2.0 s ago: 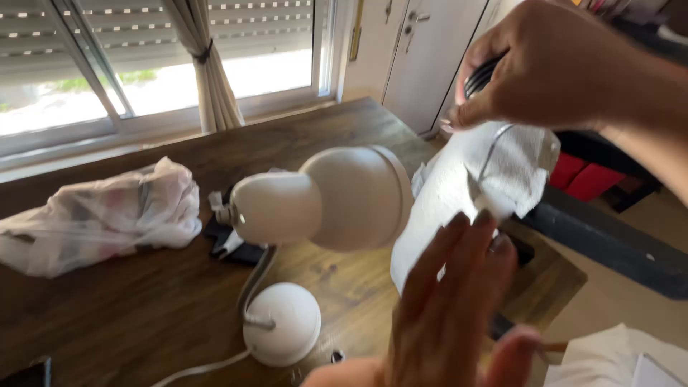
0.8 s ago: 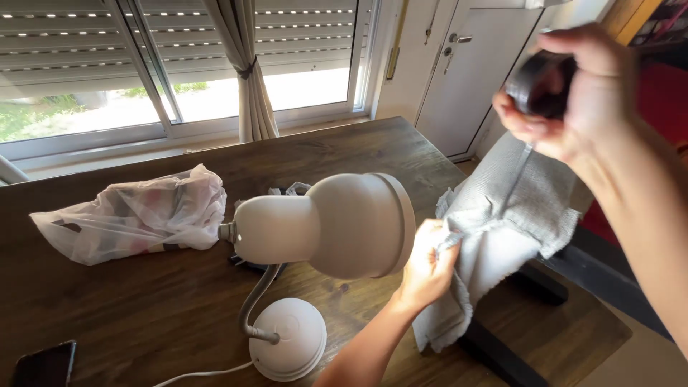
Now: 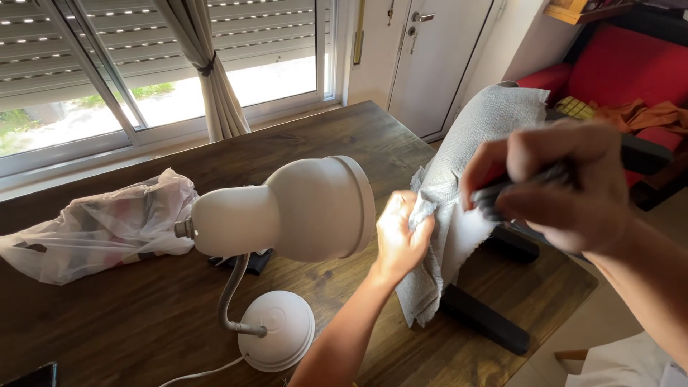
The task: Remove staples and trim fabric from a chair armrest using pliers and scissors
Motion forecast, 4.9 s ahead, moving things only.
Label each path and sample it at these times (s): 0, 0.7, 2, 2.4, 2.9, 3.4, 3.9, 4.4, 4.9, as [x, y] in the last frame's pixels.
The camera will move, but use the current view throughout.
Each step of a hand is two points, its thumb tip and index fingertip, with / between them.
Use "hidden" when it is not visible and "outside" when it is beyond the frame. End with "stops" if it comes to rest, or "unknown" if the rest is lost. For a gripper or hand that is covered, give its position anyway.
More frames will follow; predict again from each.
metal staple remover with coiled handle: [505, 197] [505, 239] [540, 99] [595, 216] [586, 242] [589, 221] [634, 218] [640, 141] [588, 124]
left hand: [426, 215]/[422, 215] [485, 196]/[465, 165] [452, 191]/[472, 179] [480, 214]/[465, 179] [493, 212]/[465, 174] [490, 211]/[468, 172] [489, 210]/[467, 172] [491, 209]/[467, 174] [503, 217]/[471, 171]
right hand: [500, 204]/[533, 197] [479, 270]/[520, 237] [563, 31]/[560, 77] [642, 197]/[643, 200] [622, 254]/[622, 235] [621, 226]/[631, 214] outside outside/[686, 120] [626, 60]/[618, 95]

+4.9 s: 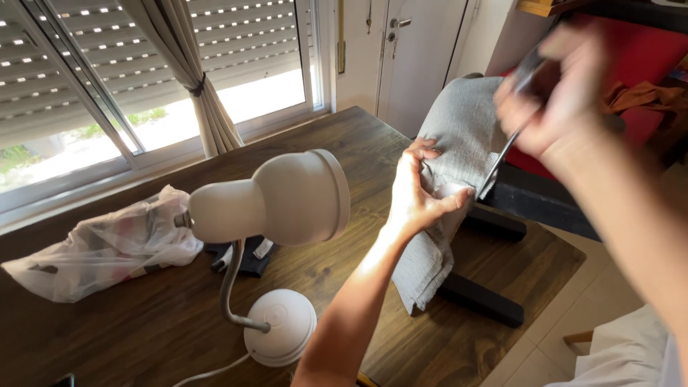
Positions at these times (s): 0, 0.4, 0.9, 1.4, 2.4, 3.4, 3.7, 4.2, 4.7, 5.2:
metal staple remover with coiled handle: [522, 102] [520, 142] [524, 147] [532, 145] [533, 75] [569, 73] [574, 88] [494, 201] [438, 281] [396, 341]
left hand: [467, 195]/[434, 156] [466, 198]/[431, 155] [465, 194]/[431, 157] [467, 193]/[433, 157] [469, 192]/[434, 156] [468, 191]/[433, 155] [472, 194]/[436, 159] [478, 193]/[443, 157] [485, 197]/[442, 152] [481, 199]/[441, 156]
right hand: [542, 44]/[543, 75] [546, 117]/[561, 130] [552, 123]/[561, 137] [561, 109]/[561, 114] [563, 10]/[549, 50] [606, 15]/[567, 44] [609, 17]/[566, 43] outside/[389, 386] [373, 361]/[374, 347] outside/[368, 386]

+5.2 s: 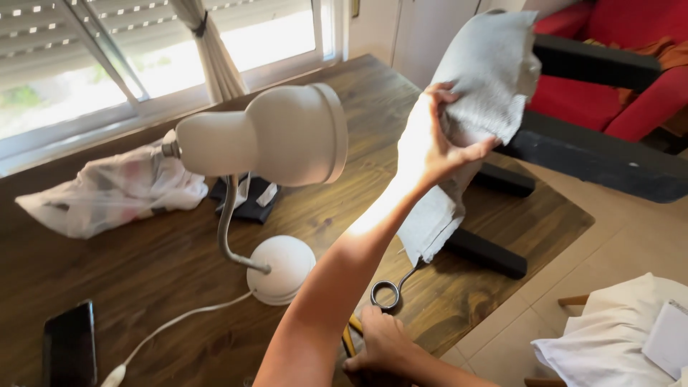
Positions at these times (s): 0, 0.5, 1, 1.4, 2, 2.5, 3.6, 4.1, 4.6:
yellow-handled cutting pliers: [353, 331] [502, 252] [528, 175] [535, 176] [539, 176] [510, 174] [418, 310] hidden hidden
left hand: [493, 146]/[454, 99] [492, 141]/[453, 99] [487, 140]/[450, 100] [485, 142]/[449, 99] [481, 136]/[447, 99] [482, 135]/[448, 99] [382, 277]/[378, 286] [330, 304]/[316, 303] [485, 156]/[491, 129]
right hand: [345, 368]/[364, 327] [485, 283]/[472, 285] [530, 215]/[515, 204] [542, 210]/[526, 208] [545, 194]/[526, 197] [502, 197]/[512, 222] [446, 317]/[431, 295] unknown

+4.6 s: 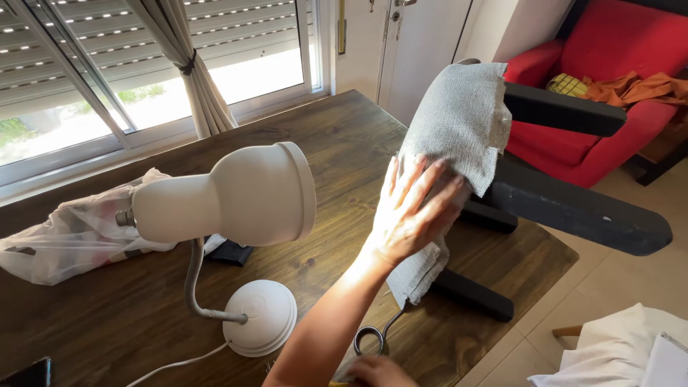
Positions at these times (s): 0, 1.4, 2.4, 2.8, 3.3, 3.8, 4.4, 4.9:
metal staple remover with coiled handle: [378, 334] [586, 234] [523, 235] [504, 211] [518, 242] [506, 238] [512, 197] [541, 88]
left hand: [457, 204]/[460, 179] [451, 186]/[428, 139] [451, 186]/[423, 141] [430, 139]/[422, 141] [481, 140]/[489, 148] [480, 140]/[484, 147] [487, 142]/[487, 151] [489, 142]/[492, 151]
right hand: [359, 379]/[353, 365] [580, 261]/[637, 281] [511, 242]/[547, 264] [533, 267]/[508, 228] [547, 276]/[517, 248] [533, 269]/[506, 246] [489, 199]/[490, 200] [522, 89]/[526, 108]

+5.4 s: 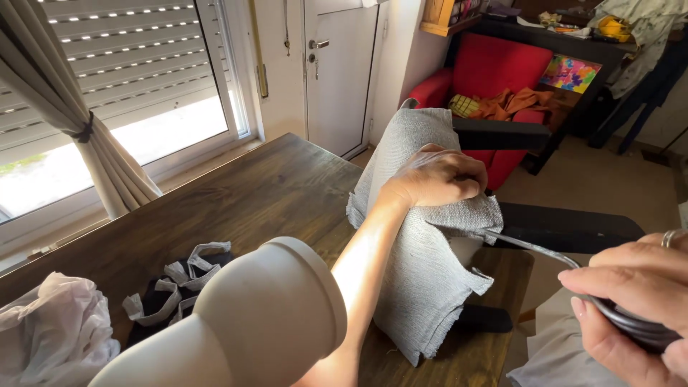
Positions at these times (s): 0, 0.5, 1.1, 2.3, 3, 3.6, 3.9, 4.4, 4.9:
metal staple remover with coiled handle: [581, 274] [579, 295] [574, 287] [582, 295] [576, 248] [540, 139] [537, 143] [561, 166] [581, 270]
left hand: [474, 186]/[478, 194] [473, 185]/[483, 197] [477, 185]/[482, 198] [469, 242]/[444, 207] [457, 244]/[443, 209] [470, 244]/[444, 210] [475, 246]/[446, 209] [470, 239]/[445, 209] [458, 237]/[445, 209]
right hand: [583, 296]/[559, 284] [581, 312]/[563, 298] [581, 303]/[561, 292] [584, 316]/[568, 301] [553, 264]/[557, 258] [522, 166]/[524, 178] [521, 136]/[539, 157] [564, 160]/[560, 171] [575, 290]/[559, 268]

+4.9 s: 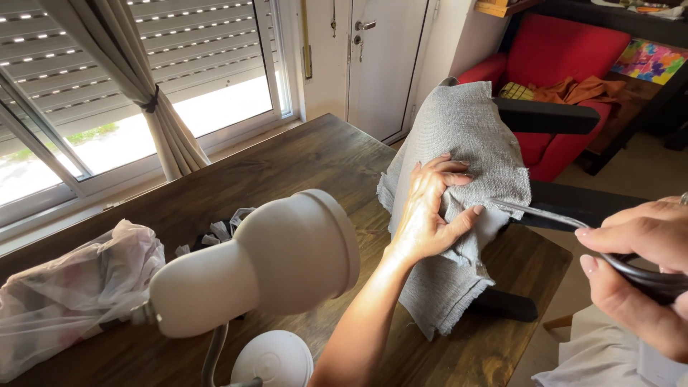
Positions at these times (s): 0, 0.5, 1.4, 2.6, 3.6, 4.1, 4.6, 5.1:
metal staple remover with coiled handle: [600, 245] [570, 267] [548, 286] [563, 211] [590, 226] [583, 242] [576, 249] [567, 262]
right hand: [591, 264]/[577, 242] [566, 289]/[563, 270] [548, 311]/[544, 301] [531, 221]/[539, 217] [574, 235]/[582, 236] [569, 250]/[571, 236] [565, 269]/[568, 256] [557, 276]/[556, 269]

